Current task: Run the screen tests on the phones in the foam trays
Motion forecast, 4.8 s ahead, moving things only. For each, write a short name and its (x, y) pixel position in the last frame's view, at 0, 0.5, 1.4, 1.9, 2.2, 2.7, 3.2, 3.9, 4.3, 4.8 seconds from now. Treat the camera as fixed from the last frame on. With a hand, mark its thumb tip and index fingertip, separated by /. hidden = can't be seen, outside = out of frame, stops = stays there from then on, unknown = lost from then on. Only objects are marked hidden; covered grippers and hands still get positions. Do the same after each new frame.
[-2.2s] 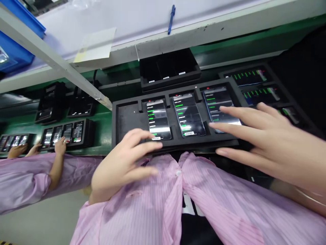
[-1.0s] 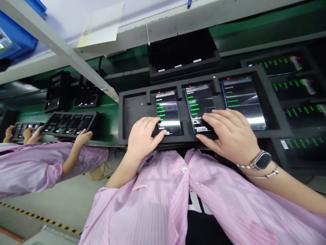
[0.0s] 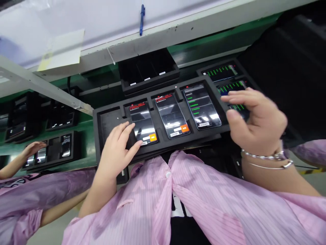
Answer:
left hand: (140, 140)/(135, 123) (144, 122)/(140, 117) (140, 122)/(139, 118) (140, 122)/(140, 117) (140, 122)/(140, 117) (141, 123)/(141, 117) (141, 123)/(141, 117) (138, 140)/(133, 124) (139, 138)/(133, 120) (138, 139)/(136, 129)
right hand: (226, 111)/(222, 100) (156, 115)/(161, 115) (171, 93)/(179, 98) (171, 90)/(177, 94) (169, 94)/(172, 89) (169, 95)/(172, 91) (169, 95)/(172, 90) (174, 146)/(167, 140) (201, 132)/(198, 126) (193, 133)/(189, 125)

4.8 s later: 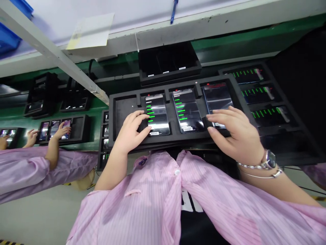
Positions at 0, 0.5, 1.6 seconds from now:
right hand: (208, 128)/(206, 119) (190, 121)/(193, 109) (188, 130)/(190, 115)

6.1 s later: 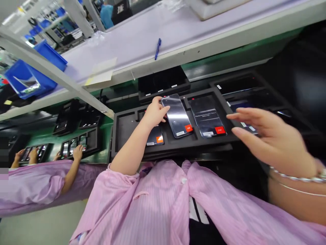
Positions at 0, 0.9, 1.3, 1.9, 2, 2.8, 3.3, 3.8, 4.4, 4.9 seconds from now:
smartphone: (177, 116) (179, 122) stops
left hand: (169, 108)/(166, 100) (151, 149)/(148, 139) (153, 150)/(150, 142) (153, 149)/(147, 136) (153, 149)/(147, 137) (154, 136)/(150, 125) (151, 135)/(149, 126) (149, 132)/(146, 120) (157, 97)/(154, 95) (157, 98)/(155, 102)
right hand: (226, 131)/(229, 114) (182, 150)/(182, 132) (181, 150)/(180, 135) (201, 147)/(203, 131) (198, 147)/(199, 130) (182, 138)/(186, 125) (172, 143)/(175, 128) (182, 141)/(188, 122) (185, 87)/(188, 90) (163, 94)/(167, 97)

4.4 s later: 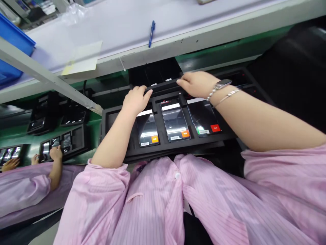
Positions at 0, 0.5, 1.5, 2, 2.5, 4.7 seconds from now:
left hand: (150, 92)/(147, 91) (150, 94)/(148, 98) (143, 137)/(136, 123) (146, 139)/(142, 130) (146, 138)/(142, 127) (124, 163)/(110, 146)
right hand: (180, 83)/(183, 86) (156, 89)/(161, 93) (180, 85)/(188, 92) (194, 115)/(182, 109) (171, 142)/(170, 125) (218, 133)/(223, 114)

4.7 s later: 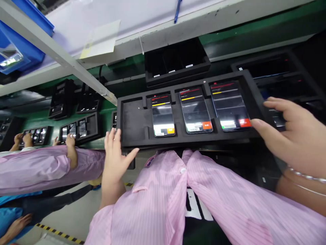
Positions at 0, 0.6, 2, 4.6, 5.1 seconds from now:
black foam tray: (186, 112) (186, 112) (186, 112) (181, 108) (190, 106)
smartphone: (196, 110) (196, 110) (196, 110) (205, 102) (204, 102)
smartphone: (230, 105) (230, 105) (230, 105) (246, 96) (257, 91)
left hand: (137, 148)/(124, 131) (159, 139)/(157, 128) (164, 137)/(154, 119) unknown
right hand: (248, 123)/(258, 102) (188, 143)/(186, 131) (191, 138)/(194, 117) (281, 119)/(275, 101) unknown

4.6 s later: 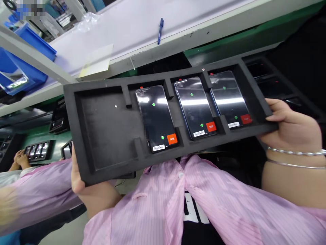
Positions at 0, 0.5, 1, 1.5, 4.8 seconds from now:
black foam tray: (174, 114) (181, 111) (182, 111) (196, 120) (264, 84)
smartphone: (196, 107) (193, 108) (191, 107) (218, 116) hidden
smartphone: (156, 117) (157, 118) (159, 118) (177, 118) hidden
smartphone: (230, 99) (237, 95) (230, 95) (270, 115) hidden

